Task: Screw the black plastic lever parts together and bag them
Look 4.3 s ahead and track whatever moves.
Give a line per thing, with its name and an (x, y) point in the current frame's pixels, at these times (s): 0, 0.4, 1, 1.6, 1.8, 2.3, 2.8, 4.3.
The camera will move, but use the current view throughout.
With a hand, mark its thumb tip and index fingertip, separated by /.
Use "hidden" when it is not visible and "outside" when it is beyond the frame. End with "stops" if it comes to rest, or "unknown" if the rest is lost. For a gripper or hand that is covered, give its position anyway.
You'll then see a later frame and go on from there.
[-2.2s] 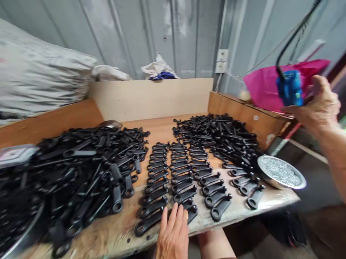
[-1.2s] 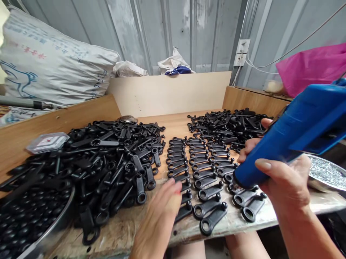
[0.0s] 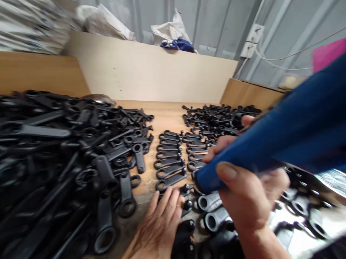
blue electric screwdriver: (281, 133) (312, 91) (242, 137) (240, 132) (240, 133) (225, 128) (248, 150) (238, 156)
left hand: (186, 238)/(182, 201) (172, 229)/(183, 208) (170, 221)/(181, 206) (173, 220)/(182, 205) (174, 219)/(182, 206) (185, 255)/(184, 205) (185, 258)/(182, 205) outside/(189, 206)
right hand: (211, 159)/(234, 157) (224, 139)/(242, 126) (207, 156)/(208, 156) (197, 152)/(212, 134) (190, 156)/(214, 127) (187, 160)/(198, 152) (216, 184)/(222, 131) (174, 217)/(192, 218)

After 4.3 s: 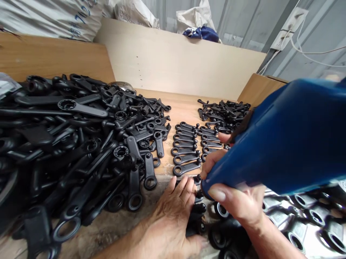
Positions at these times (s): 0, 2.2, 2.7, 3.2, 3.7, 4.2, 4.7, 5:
blue electric screwdriver: (276, 147) hidden (267, 160) hidden (292, 150) hidden hidden (296, 160)
left hand: (205, 237)/(203, 192) (211, 244)/(201, 189) (211, 242)/(200, 186) (203, 235)/(196, 187) (203, 231)/(196, 186) (207, 237)/(201, 187) (210, 242)/(201, 187) (211, 241)/(201, 187)

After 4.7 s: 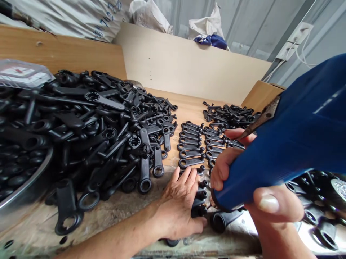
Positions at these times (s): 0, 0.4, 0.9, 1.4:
blue electric screwdriver: (284, 140) (281, 139) (268, 141) (296, 167)
right hand: (255, 197)/(232, 132) (247, 196)/(225, 134) (226, 196)/(214, 173) (255, 221)/(239, 151)

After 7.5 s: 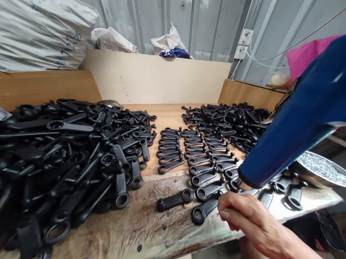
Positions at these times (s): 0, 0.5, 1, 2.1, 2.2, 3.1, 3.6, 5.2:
black plastic lever: (175, 200) (174, 199) (150, 204) (175, 190) (176, 190) (171, 184) (168, 186) (167, 185)
black plastic lever: (205, 209) (205, 209) (205, 209) (205, 209) (205, 209) (202, 211) (171, 194) (170, 195)

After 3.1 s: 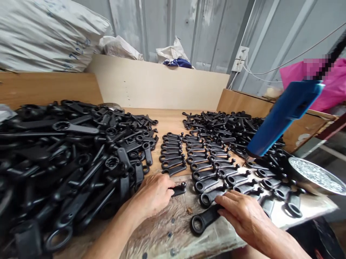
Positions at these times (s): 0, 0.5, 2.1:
black plastic lever: (207, 218) (176, 200) (175, 201)
left hand: (168, 190)/(173, 196) (168, 208)/(174, 199) (168, 209)/(171, 199)
right hand: (221, 206)/(220, 214) (186, 202)/(185, 200) (212, 184)/(205, 185)

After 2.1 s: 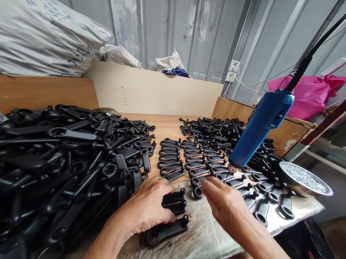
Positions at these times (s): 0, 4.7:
black plastic lever: (202, 191) (171, 248)
left hand: (169, 216)/(171, 206) outside/(171, 204)

